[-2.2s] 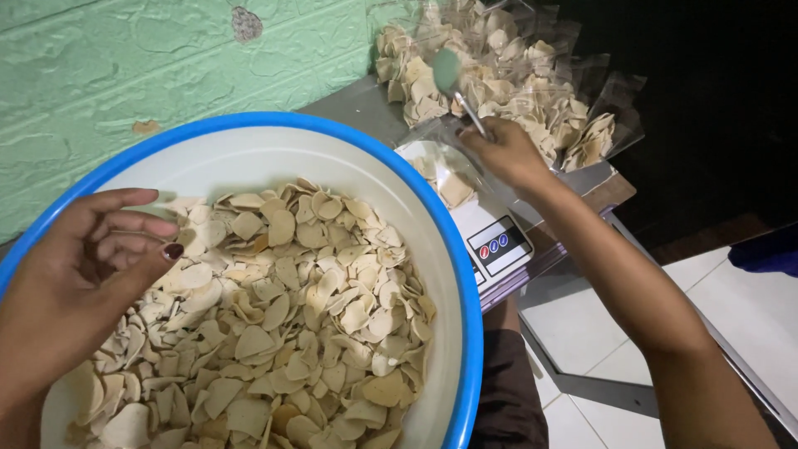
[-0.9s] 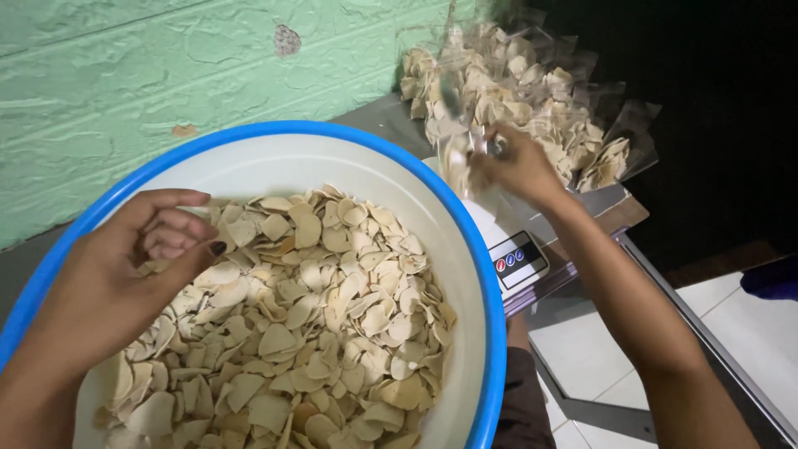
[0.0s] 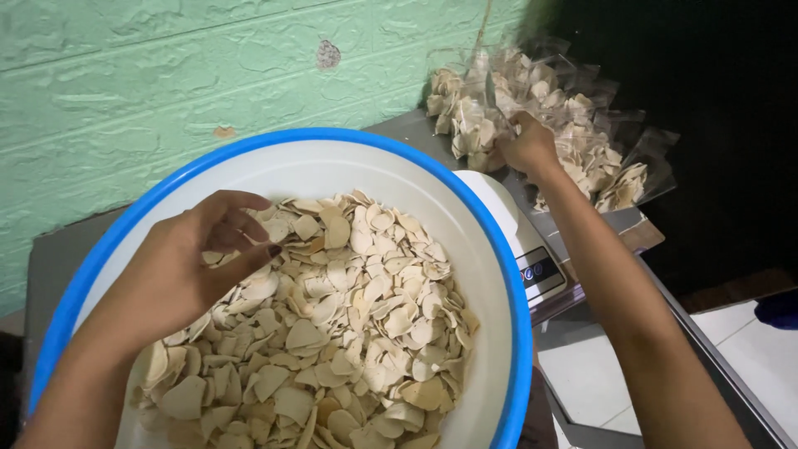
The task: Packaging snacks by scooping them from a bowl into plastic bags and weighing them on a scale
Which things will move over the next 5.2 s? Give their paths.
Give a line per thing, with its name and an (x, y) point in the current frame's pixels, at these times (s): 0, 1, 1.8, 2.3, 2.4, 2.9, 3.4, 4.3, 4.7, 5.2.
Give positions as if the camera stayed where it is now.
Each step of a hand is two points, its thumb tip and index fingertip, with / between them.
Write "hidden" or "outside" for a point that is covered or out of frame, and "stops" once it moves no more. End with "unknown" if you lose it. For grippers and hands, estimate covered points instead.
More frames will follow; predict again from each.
metal spoon: (497, 107) (390, 311) (392, 306) (385, 301) (386, 303) (390, 306) (395, 311) (396, 253) (300, 157) (250, 200)
clear plastic bag: hidden hidden hidden hidden hidden hidden (240, 126) (285, 197) (298, 224) (294, 237)
left hand: (269, 256)/(270, 212) (92, 188)/outside (54, 359)/(73, 348) outside outside outside (219, 196)/(191, 130) (256, 215)/(246, 184) (272, 247)/(269, 186) (288, 254)/(287, 242)
right hand: (504, 140)/(510, 127) (421, 307)/(403, 276) (425, 293)/(405, 266) (418, 289)/(404, 262) (419, 289)/(403, 263) (422, 295)/(406, 266) (426, 298)/(413, 267) (440, 266)/(431, 257) (345, 200)/(337, 189) (313, 206)/(306, 203)

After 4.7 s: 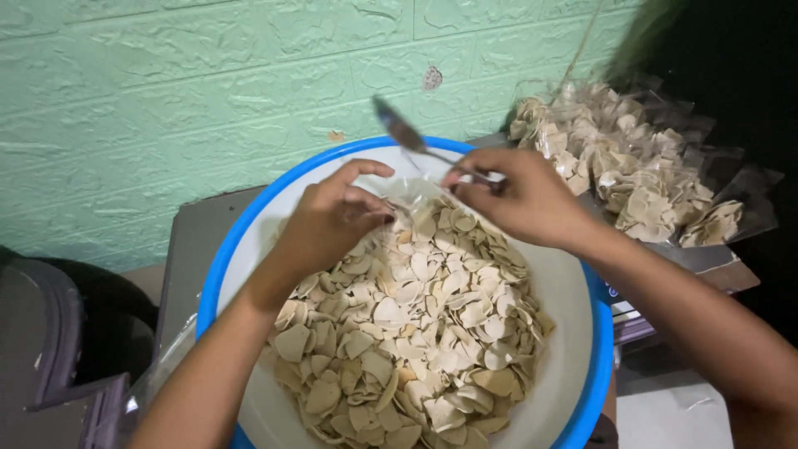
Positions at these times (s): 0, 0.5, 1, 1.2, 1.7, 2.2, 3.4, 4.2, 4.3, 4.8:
metal spoon: (426, 151) (377, 182) (386, 201) (392, 205) (430, 177) (449, 149) (413, 194) (499, 180) (493, 194) (510, 237)
clear plastic bag: (414, 206) (407, 217) (408, 225) (409, 224) (411, 222) (422, 204) (406, 238) (395, 240) (394, 242) (401, 240)
left hand: (390, 223)/(396, 172) (401, 230)/(402, 219) (415, 251)/(414, 215) (412, 258)/(411, 195) (379, 211)/(381, 209) (403, 244)/(406, 198) (411, 235)/(409, 222) (375, 231)/(395, 216) (378, 241)/(391, 220) (380, 251)/(383, 236)
right hand: (457, 189)/(451, 180) (426, 194)/(420, 191) (420, 232)/(417, 205) (423, 239)/(417, 195) (445, 223)/(448, 178) (450, 185)/(451, 152) (437, 218)/(443, 191) (536, 176)/(520, 167) (523, 179)/(518, 181) (530, 209)/(544, 222)

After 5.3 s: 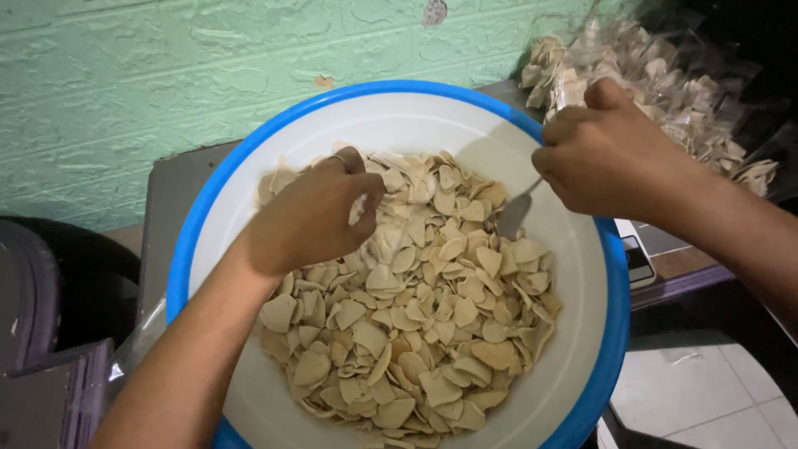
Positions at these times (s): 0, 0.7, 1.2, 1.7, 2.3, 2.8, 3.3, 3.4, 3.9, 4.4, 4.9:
metal spoon: (529, 192) (532, 292) (521, 299) (474, 166) (459, 156) (514, 186) (512, 219) (512, 230) (491, 275) (490, 301) (473, 170)
left hand: (370, 212)/(372, 218) (378, 213)/(385, 206) (377, 220)/(387, 226) (389, 220)/(396, 224) (385, 217)/(393, 217) (385, 218)/(390, 217) (384, 218)/(390, 218) (386, 218)/(386, 216) (384, 218)/(388, 213) (383, 215)/(382, 212) (382, 213)/(392, 214)
right hand: (550, 167)/(563, 181) (540, 267)/(545, 265) (526, 266)/(539, 267) (502, 152)/(534, 147) (480, 140)/(514, 121) (521, 178)/(558, 163) (517, 203)/(547, 189) (519, 216)/(541, 201) (504, 258)/(517, 246) (501, 273)/(518, 258) (510, 154)/(527, 143)

